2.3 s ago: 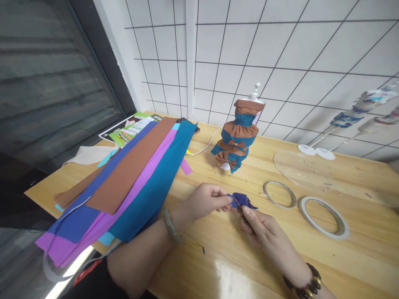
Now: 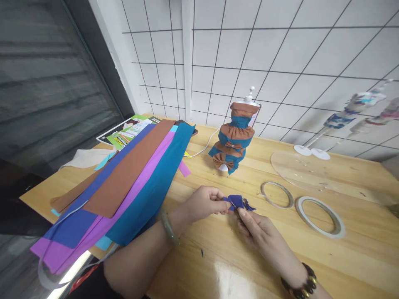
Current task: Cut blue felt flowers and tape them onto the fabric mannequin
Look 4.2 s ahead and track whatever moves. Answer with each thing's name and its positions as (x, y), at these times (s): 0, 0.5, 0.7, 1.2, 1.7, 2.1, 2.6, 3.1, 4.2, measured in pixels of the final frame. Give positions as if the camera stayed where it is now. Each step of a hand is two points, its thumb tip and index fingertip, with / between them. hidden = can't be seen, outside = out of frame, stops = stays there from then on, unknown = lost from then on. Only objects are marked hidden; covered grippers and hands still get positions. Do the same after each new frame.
left hand: (236, 206)/(229, 209) (234, 204)/(229, 209) (230, 197)/(229, 209) (233, 195)/(231, 209) (234, 201)/(230, 208) (234, 205)/(229, 209) (234, 206)/(228, 209) (234, 208)/(228, 211) (233, 195)/(232, 211)

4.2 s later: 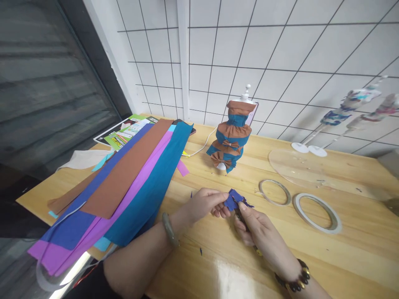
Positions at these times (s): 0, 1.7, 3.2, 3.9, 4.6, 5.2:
left hand: (230, 194)/(230, 210) (234, 203)/(231, 214) (236, 208)/(233, 215) (236, 208)/(234, 216) (234, 202)/(230, 210) (234, 205)/(230, 212)

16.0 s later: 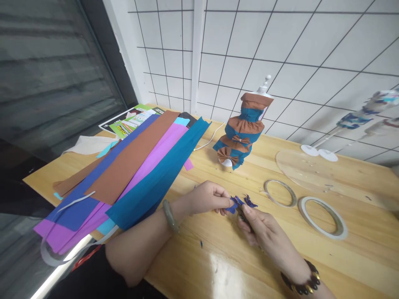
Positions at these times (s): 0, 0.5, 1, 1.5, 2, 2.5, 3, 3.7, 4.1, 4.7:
left hand: (237, 202)/(232, 209) (242, 208)/(237, 206) (241, 205)/(235, 206) (241, 203)/(234, 207) (241, 202)/(234, 206) (241, 201)/(234, 207) (244, 213)/(241, 203) (242, 199)/(237, 205) (240, 201)/(235, 206) (238, 201)/(232, 206)
right hand: (241, 205)/(248, 232) (242, 201)/(247, 226) (243, 203)/(248, 228) (244, 202)/(247, 228) (243, 202)/(247, 228) (243, 202)/(247, 227) (245, 200)/(247, 224) (248, 200)/(244, 223) (245, 202)/(246, 226) (242, 202)/(244, 227)

